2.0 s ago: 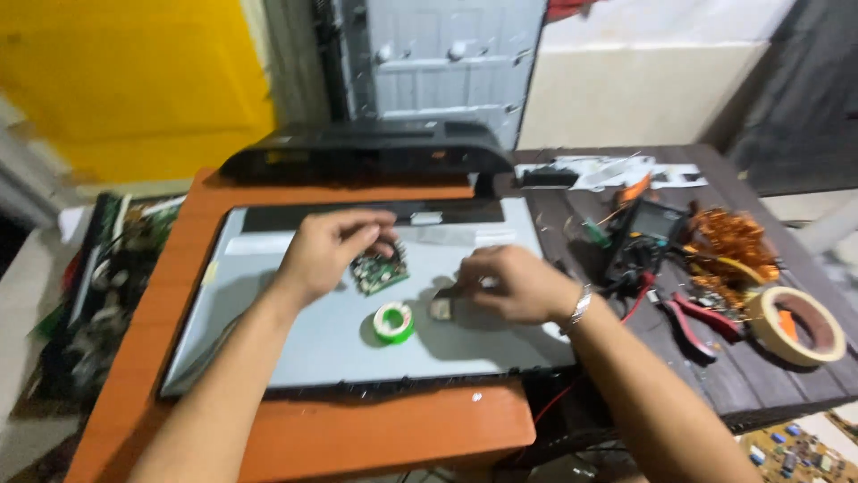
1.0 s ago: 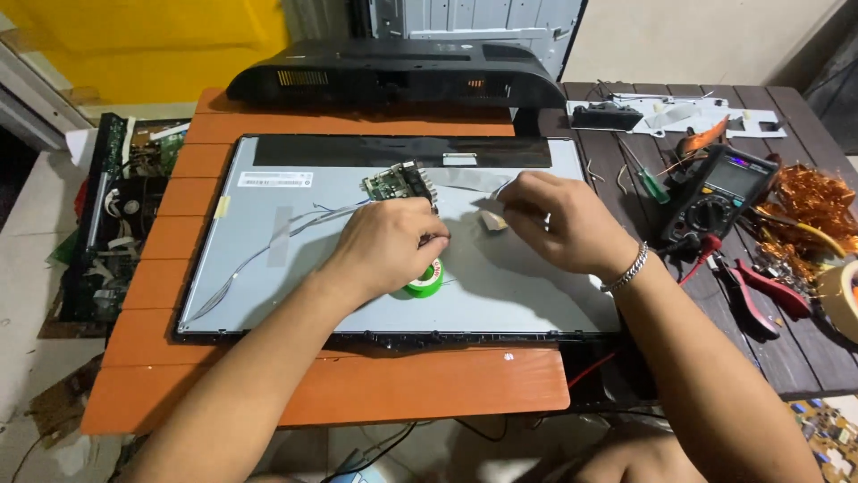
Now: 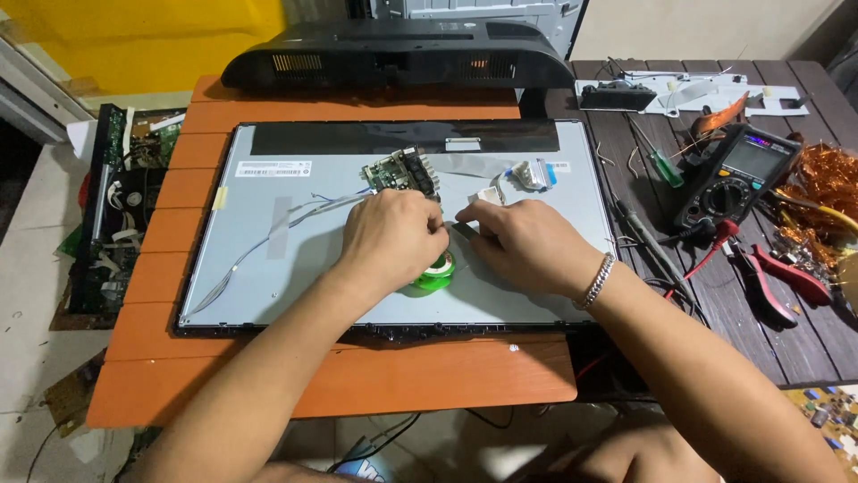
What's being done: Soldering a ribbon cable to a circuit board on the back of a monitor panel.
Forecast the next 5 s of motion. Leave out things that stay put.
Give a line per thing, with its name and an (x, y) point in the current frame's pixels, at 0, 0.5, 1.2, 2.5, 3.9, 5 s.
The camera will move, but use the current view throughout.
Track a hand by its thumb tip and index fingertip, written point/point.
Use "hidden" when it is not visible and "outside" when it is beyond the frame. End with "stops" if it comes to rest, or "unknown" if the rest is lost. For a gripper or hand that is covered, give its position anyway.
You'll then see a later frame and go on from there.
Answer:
left hand: (437, 226)/(430, 244) (419, 223)/(422, 226) (419, 227)/(422, 235) (419, 234)/(424, 238) (428, 237)/(419, 247) (427, 237)/(419, 248)
right hand: (481, 238)/(467, 219) (477, 237)/(462, 218) (479, 226)/(465, 210) (471, 221)/(464, 208) (462, 242)/(451, 227) (463, 240)/(455, 227)

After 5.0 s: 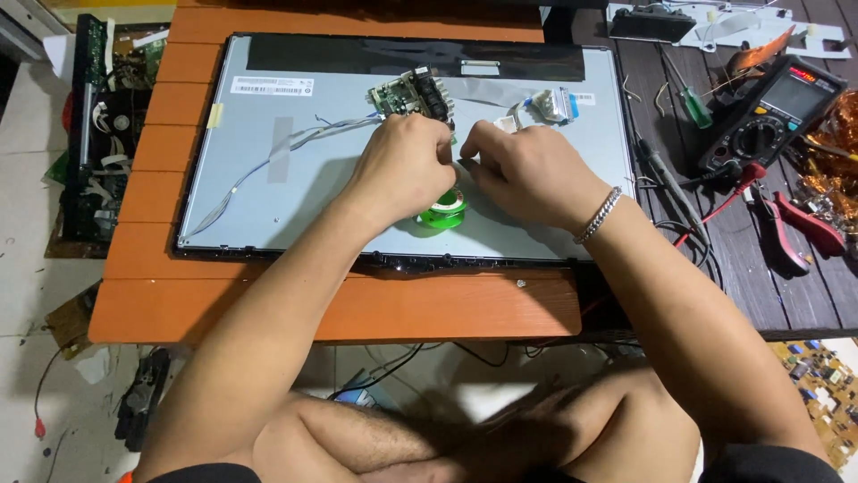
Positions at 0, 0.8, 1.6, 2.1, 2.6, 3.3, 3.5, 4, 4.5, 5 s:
left hand: (446, 166)/(438, 177) (450, 145)/(456, 152) (471, 127)/(475, 127) (464, 126)/(463, 133) (469, 126)/(473, 132) (452, 135)/(441, 145) (449, 142)/(439, 151) stops
right hand: (484, 170)/(477, 156) (496, 138)/(497, 139) (496, 124)/(493, 137) (504, 115)/(495, 109) (496, 120)/(496, 131) (530, 146)/(547, 148) (526, 173)/(540, 160) (531, 175)/(536, 171) (530, 177)/(537, 168) (526, 177)/(534, 164)

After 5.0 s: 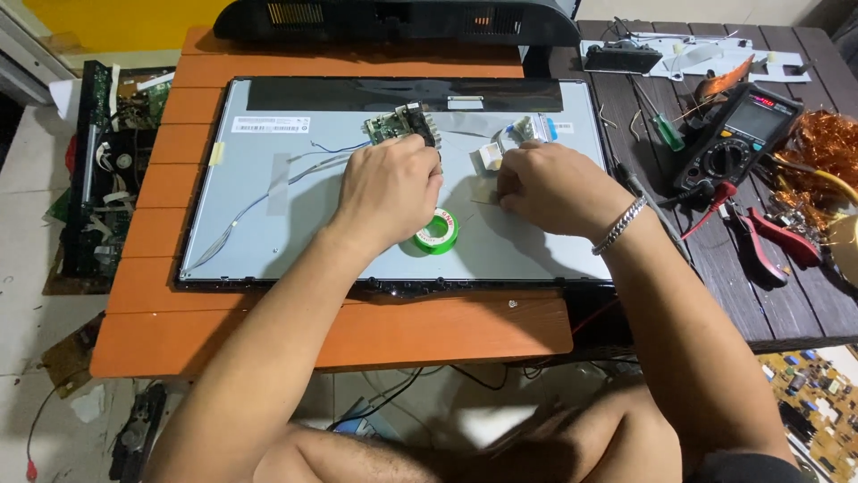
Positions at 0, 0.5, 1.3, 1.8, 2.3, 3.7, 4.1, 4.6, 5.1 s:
left hand: (432, 173)/(423, 184) (432, 173)/(423, 184) (436, 172)/(424, 183) (451, 172)/(444, 177) (450, 176)/(444, 186) (450, 174)/(440, 178) (449, 173)/(439, 178) (444, 178)/(432, 188) (439, 183)/(425, 195)
right hand: (506, 204)/(513, 191) (506, 202)/(509, 190) (506, 201)/(507, 194) (508, 200)/(504, 192) (509, 197)/(508, 190) (546, 198)/(538, 178) (548, 200)/(541, 173) (549, 204)/(532, 190) (501, 182)/(492, 185)

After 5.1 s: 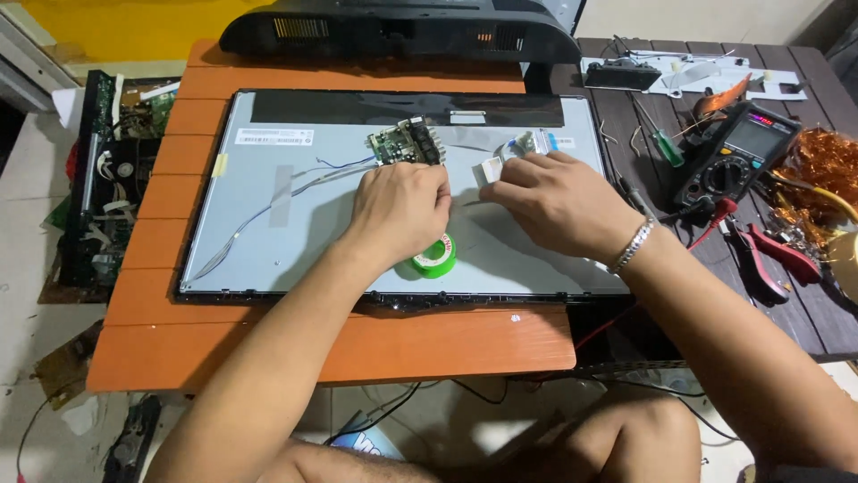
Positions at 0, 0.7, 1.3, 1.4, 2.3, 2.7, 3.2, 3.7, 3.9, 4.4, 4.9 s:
right hand: (503, 193)/(495, 196) (497, 193)/(471, 199) (495, 192)/(476, 201) (500, 194)/(478, 207) (496, 195)/(474, 207) (497, 196)/(469, 206) (497, 197)/(472, 211) (499, 198)/(473, 209) (494, 191)/(474, 201) stops

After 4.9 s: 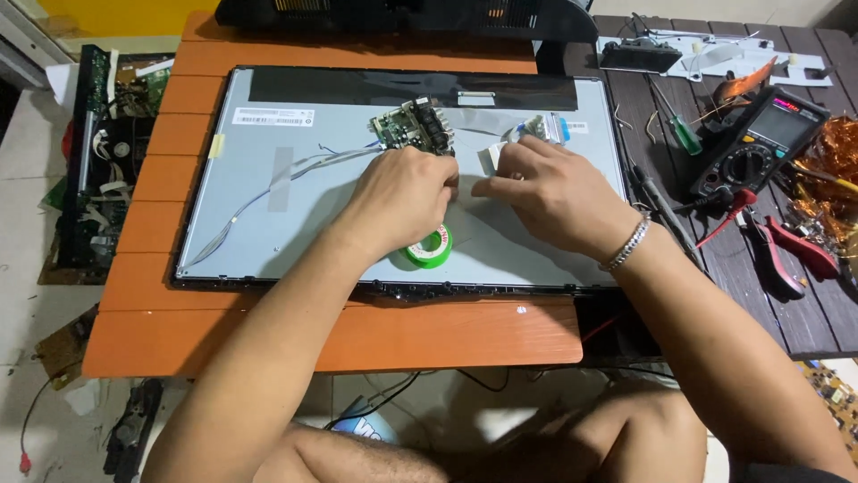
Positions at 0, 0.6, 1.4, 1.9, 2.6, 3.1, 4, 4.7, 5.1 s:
left hand: (441, 191)/(441, 194) (449, 185)/(439, 201) (470, 182)/(469, 186) (446, 177)/(443, 191) (438, 181)/(440, 198) (438, 182)/(438, 200) (463, 186)/(458, 196) (471, 191)/(461, 206) (474, 193)/(466, 207)
right hand: (500, 177)/(476, 188) (516, 187)/(506, 179) (509, 178)/(507, 193) (527, 208)/(535, 195) (529, 215)/(542, 204) (530, 211)/(543, 201) (534, 214)/(545, 201) (533, 216)/(545, 201) (533, 212)/(537, 190)

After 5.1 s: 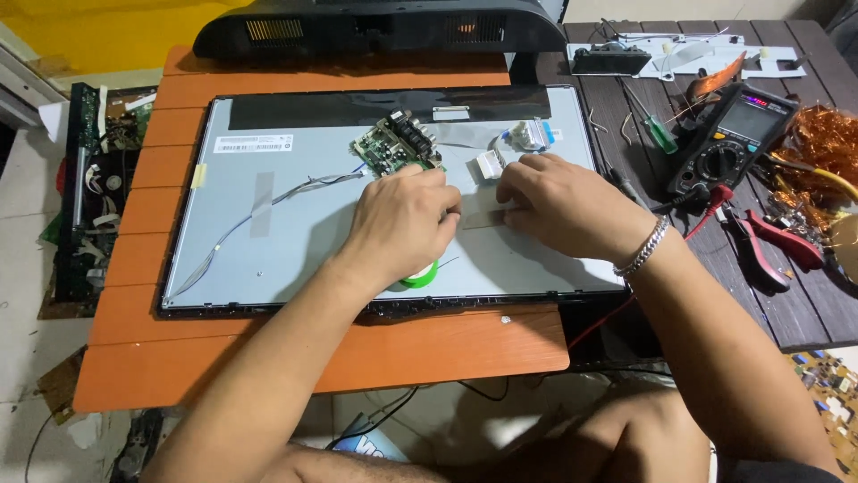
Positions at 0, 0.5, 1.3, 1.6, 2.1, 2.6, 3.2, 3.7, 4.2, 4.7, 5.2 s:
left hand: (449, 205)/(442, 219) (451, 209)/(448, 216) (426, 218)/(435, 224) (434, 217)/(434, 217) (429, 200)/(427, 203) (445, 192)/(449, 195) (451, 180)/(455, 190) (441, 164)/(450, 177) (454, 181)/(459, 197) (351, 216)/(337, 165) outside
right hand: (509, 220)/(512, 198) (489, 223)/(488, 207) (476, 202)/(450, 208) (484, 201)/(451, 212) (488, 216)/(480, 220) (470, 187)/(472, 191) (501, 149)/(505, 181) (495, 152)/(480, 130) (486, 165)/(486, 174) (496, 193)/(495, 195) (469, 377)/(453, 365)

